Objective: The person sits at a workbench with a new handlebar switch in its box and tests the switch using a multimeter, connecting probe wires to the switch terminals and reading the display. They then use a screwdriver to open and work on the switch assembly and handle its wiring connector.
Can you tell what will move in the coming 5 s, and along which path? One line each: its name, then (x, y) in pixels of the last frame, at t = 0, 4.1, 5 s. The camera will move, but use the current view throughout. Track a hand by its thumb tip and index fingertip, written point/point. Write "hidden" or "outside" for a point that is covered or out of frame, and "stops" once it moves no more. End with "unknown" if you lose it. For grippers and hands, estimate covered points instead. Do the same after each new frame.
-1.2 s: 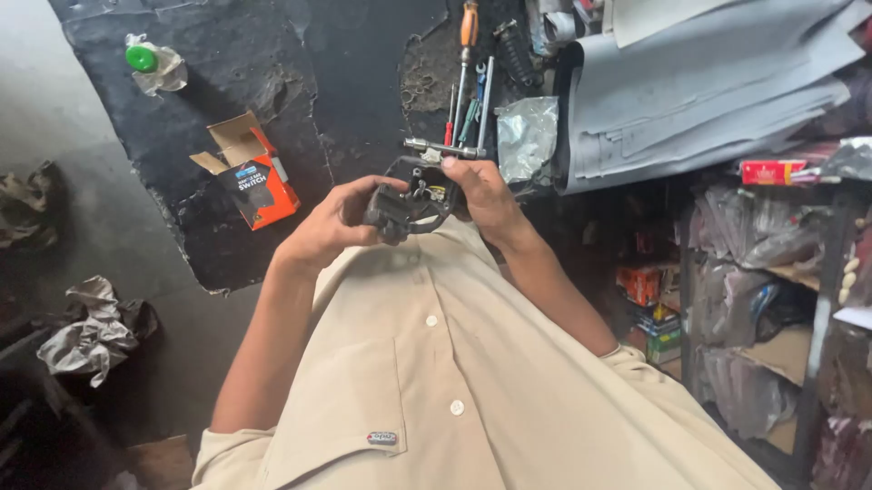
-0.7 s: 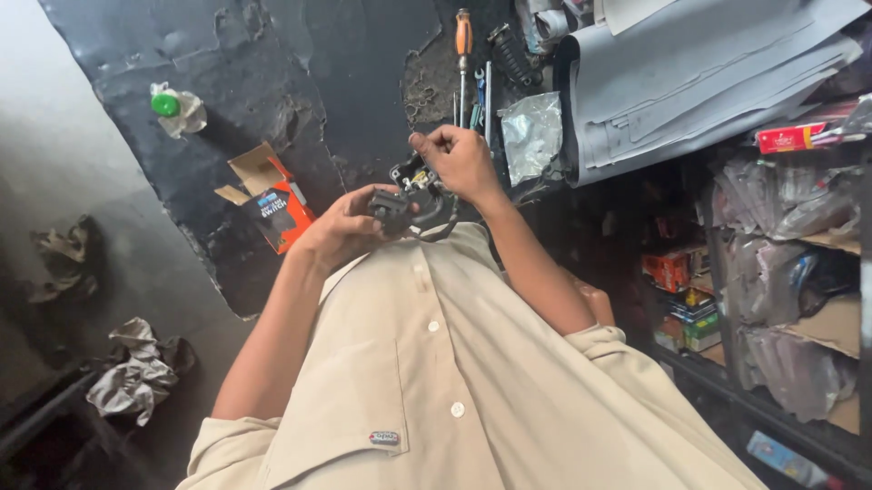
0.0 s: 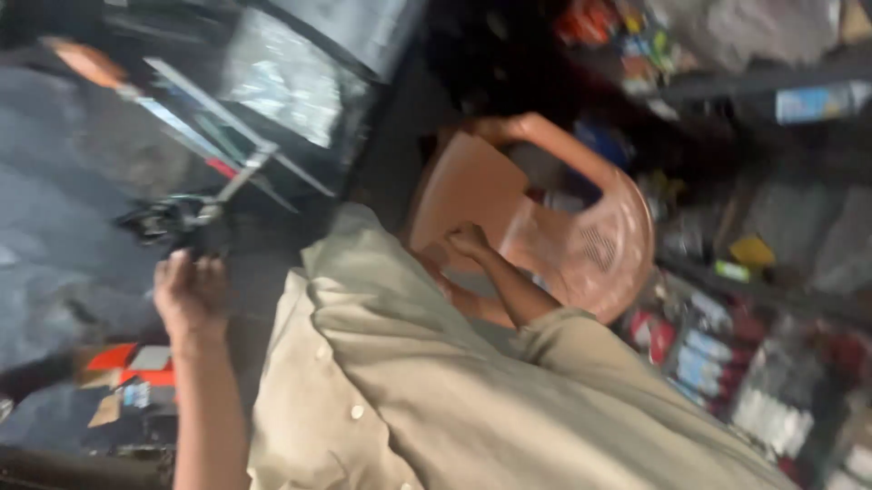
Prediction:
black handlebar switch assembly: (174, 226) hidden (364, 173)
left hand: (181, 254)/(175, 257) outside (394, 202)/(341, 186)
right hand: (445, 237)/(446, 239) outside unknown

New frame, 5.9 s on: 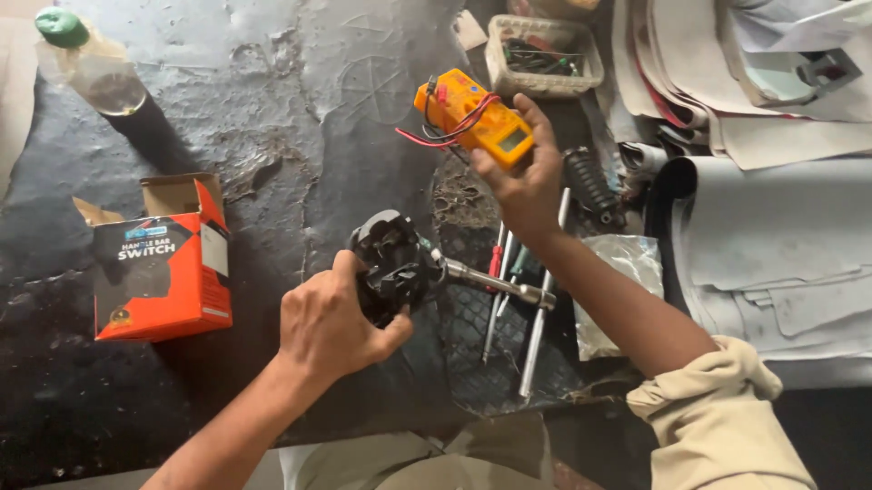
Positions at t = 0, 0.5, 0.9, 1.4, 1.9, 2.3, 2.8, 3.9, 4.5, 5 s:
yellow digital multimeter: (474, 118) (418, 163) (407, 172) (390, 151) (412, 196) (382, 187) (341, 134) (364, 150) (358, 147) (359, 143)
red probe wire: (456, 125) (402, 177) (404, 170) (396, 175) (466, 130) (474, 107) (485, 142) stops
black probe wire: (439, 129) (403, 184) (405, 178) (400, 171) (470, 128) (451, 129) (428, 132) hidden (403, 104) (403, 104)
left hand: (402, 311)/(360, 271) (368, 247)/(327, 235) (376, 198)/(349, 143) (368, 175)/(367, 158) (369, 200)/(367, 169) (352, 191)/(343, 177) (348, 170)/(334, 153) (367, 204)/(362, 170) stops
right hand: (478, 154)/(516, 99) (423, 216)/(449, 127) (425, 215)/(440, 130) (430, 200)/(411, 166) (516, 112)/(502, 120) (608, 116)/(577, 142) (545, 86)/(549, 73) (377, 159)/(374, 141) (358, 165)/(386, 152) (360, 159)/(392, 165)

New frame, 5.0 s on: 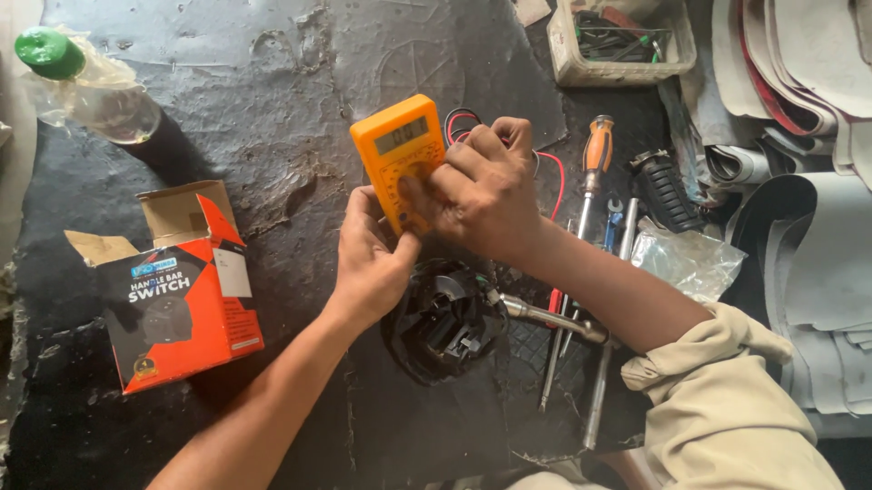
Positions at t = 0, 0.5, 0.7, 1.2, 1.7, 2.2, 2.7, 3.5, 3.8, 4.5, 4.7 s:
yellow digital multimeter: (403, 163) (398, 169) (400, 169) (398, 167) (399, 171) (401, 167) (408, 183) (377, 208) stops
red probe wire: (556, 169) (556, 169) (556, 169) (556, 169) (556, 169) (556, 169) (556, 169) (556, 169) (481, 158) (453, 189) (451, 186)
black probe wire: (463, 112) (463, 112) (463, 112) (463, 112) (463, 112) (463, 112) (463, 112) (463, 112) (463, 112) (463, 112) (497, 193)
left hand: (414, 229)/(401, 195) (414, 230)/(400, 193) (413, 230)/(399, 195) (414, 229)/(396, 192) (413, 231)/(398, 194) (413, 229)/(397, 196) (407, 235)/(397, 184) (379, 231)/(336, 189) (401, 229)/(388, 212) (432, 256)/(427, 246) (384, 231)/(384, 223)
right hand: (406, 184)/(442, 191) (428, 181)/(435, 174) (415, 191)/(427, 180) (403, 182)/(431, 184) (439, 160)/(438, 163) (404, 181)/(435, 188) (520, 112)/(527, 112) (578, 189)/(553, 165) (539, 252)/(515, 234) (485, 255)/(473, 223) (552, 267)/(504, 263)

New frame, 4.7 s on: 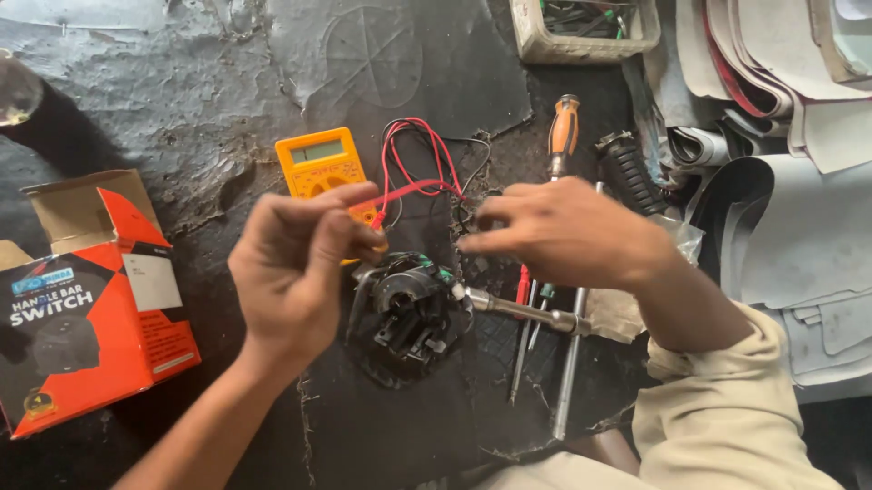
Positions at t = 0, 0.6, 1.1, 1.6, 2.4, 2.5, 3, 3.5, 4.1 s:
red probe wire: (416, 170) (428, 195) (437, 171) (428, 171) (430, 174) (434, 175) (421, 200) (413, 170) (409, 178)
black probe wire: (463, 166) (476, 146) (460, 157) (453, 155) (442, 159) (448, 157) (449, 161) (427, 169) (416, 152)
left hand: (338, 220)/(337, 210) (125, 177)/(150, 164) (376, 251)/(382, 222) (389, 262)/(353, 260) (383, 271)/(343, 284) (356, 267)/(324, 270) (353, 270)/(308, 227) (377, 283)/(335, 253) (404, 308)/(342, 218)
right hand: (523, 249)/(472, 247) (691, 57)/(645, 72) (433, 256)/(435, 238) (421, 261)/(417, 247) (446, 246)/(441, 236) (488, 194)/(488, 187) (500, 188)/(497, 176) (435, 246)/(433, 240) (438, 278)/(414, 218)

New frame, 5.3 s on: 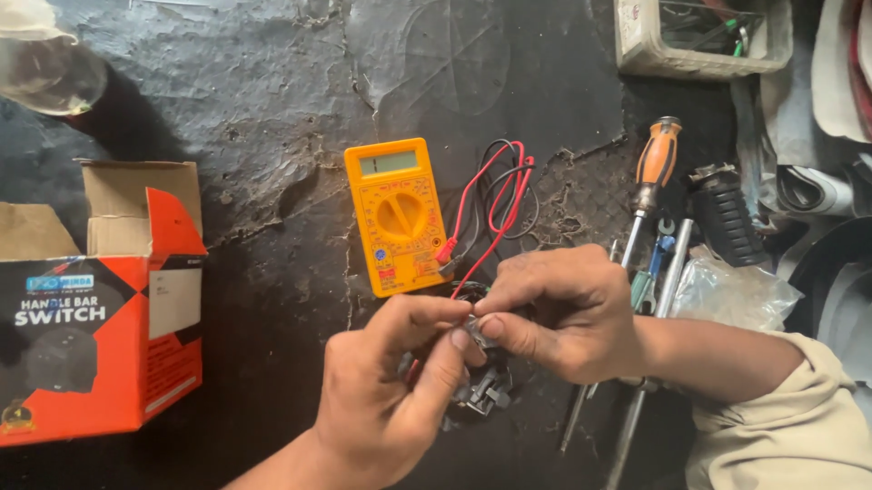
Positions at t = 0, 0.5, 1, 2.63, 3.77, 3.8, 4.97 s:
black handlebar switch assembly: (480, 374) (480, 374) (480, 374) (480, 374) (480, 374) (480, 374) (535, 378)
red probe wire: (501, 218) (529, 187) (451, 143) (511, 198) (551, 209) (547, 215) (561, 198)
black probe wire: (507, 211) (543, 193) (476, 158) (555, 212) stops
left hand: (460, 337)/(464, 310) (490, 312)/(499, 284) (393, 248)/(407, 208) (354, 241)/(351, 237) (440, 272)/(421, 262) (438, 274)/(419, 265) (479, 372)/(474, 374)
right hand: (489, 325)/(488, 312) (554, 322)/(552, 329) (517, 274)/(507, 268) unknown

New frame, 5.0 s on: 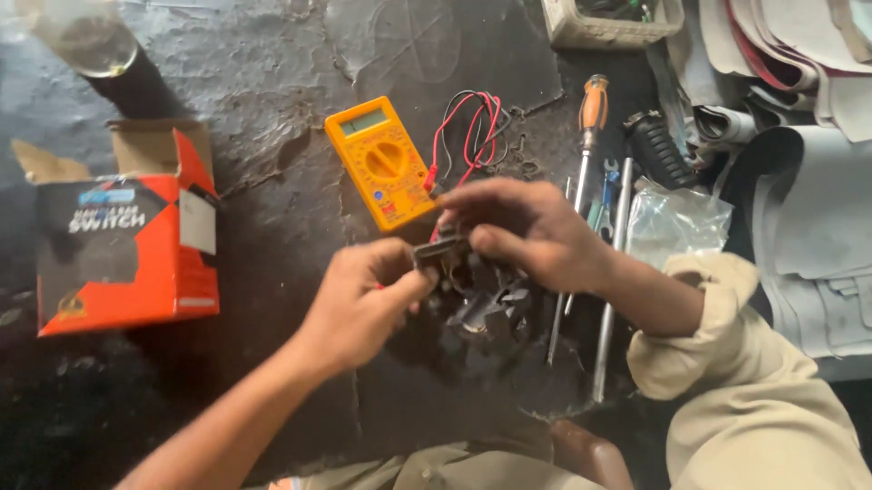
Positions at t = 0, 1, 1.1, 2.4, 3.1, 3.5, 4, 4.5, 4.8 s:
black handlebar switch assembly: (477, 286) (433, 308) (434, 306) (466, 314) (454, 304) (463, 316) (472, 321) (453, 299) (454, 283)
red probe wire: (473, 143) (455, 153) (454, 150) (444, 174) (450, 160) stops
left hand: (427, 277)/(425, 285) (397, 283)/(382, 276) (398, 285)/(382, 275) (402, 312)/(431, 296) (406, 331)/(389, 254) (417, 340)/(395, 266) (414, 325)/(416, 271) (436, 309)/(401, 251) (444, 300)/(424, 226)
right hand: (476, 243)/(450, 204) (471, 359)/(484, 271) (452, 373)/(477, 271) (536, 324)/(492, 293) (508, 338)/(477, 293) (524, 359)/(490, 307) (508, 379)/(477, 286) (491, 287)/(439, 246) (493, 269)/(446, 235)

